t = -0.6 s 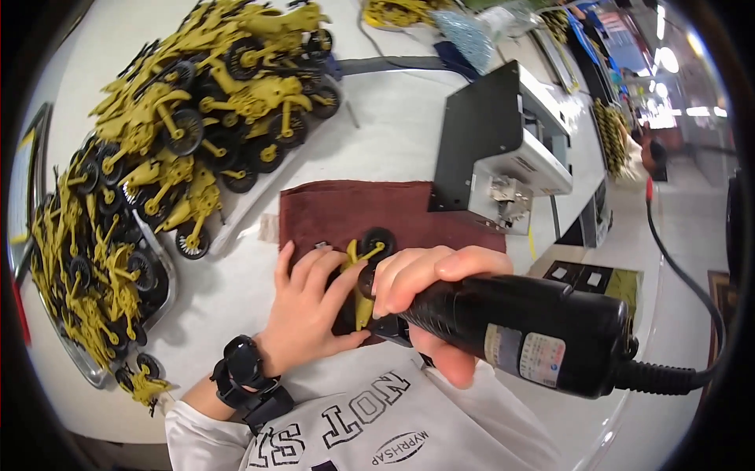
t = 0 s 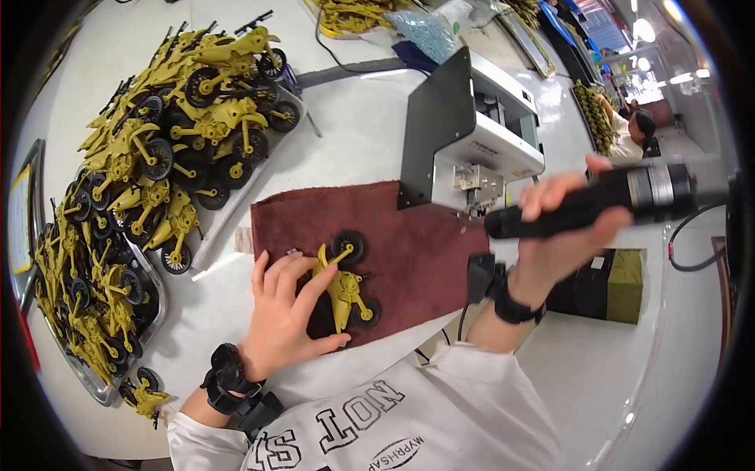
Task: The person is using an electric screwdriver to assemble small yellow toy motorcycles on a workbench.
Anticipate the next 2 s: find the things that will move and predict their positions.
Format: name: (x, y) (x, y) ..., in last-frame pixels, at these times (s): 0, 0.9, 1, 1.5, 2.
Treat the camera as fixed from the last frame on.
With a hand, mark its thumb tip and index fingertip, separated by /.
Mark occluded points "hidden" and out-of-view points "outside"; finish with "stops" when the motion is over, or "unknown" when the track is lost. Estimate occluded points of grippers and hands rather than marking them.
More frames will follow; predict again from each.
black electric screwdriver: (596, 203) (471, 209) (468, 213) (538, 347) (546, 261)
yellow toy motorcycle: (342, 288) (346, 292) (346, 290) (348, 291) (176, 399)
left hand: (340, 333)/(333, 268) (346, 337)/(337, 274) (347, 336)/(339, 273) (352, 330)/(362, 288) (213, 408)/(161, 403)
right hand: (636, 235)/(592, 156) (472, 265)/(426, 154) (470, 277)/(426, 163) (543, 410)/(560, 282) (611, 273)/(566, 218)

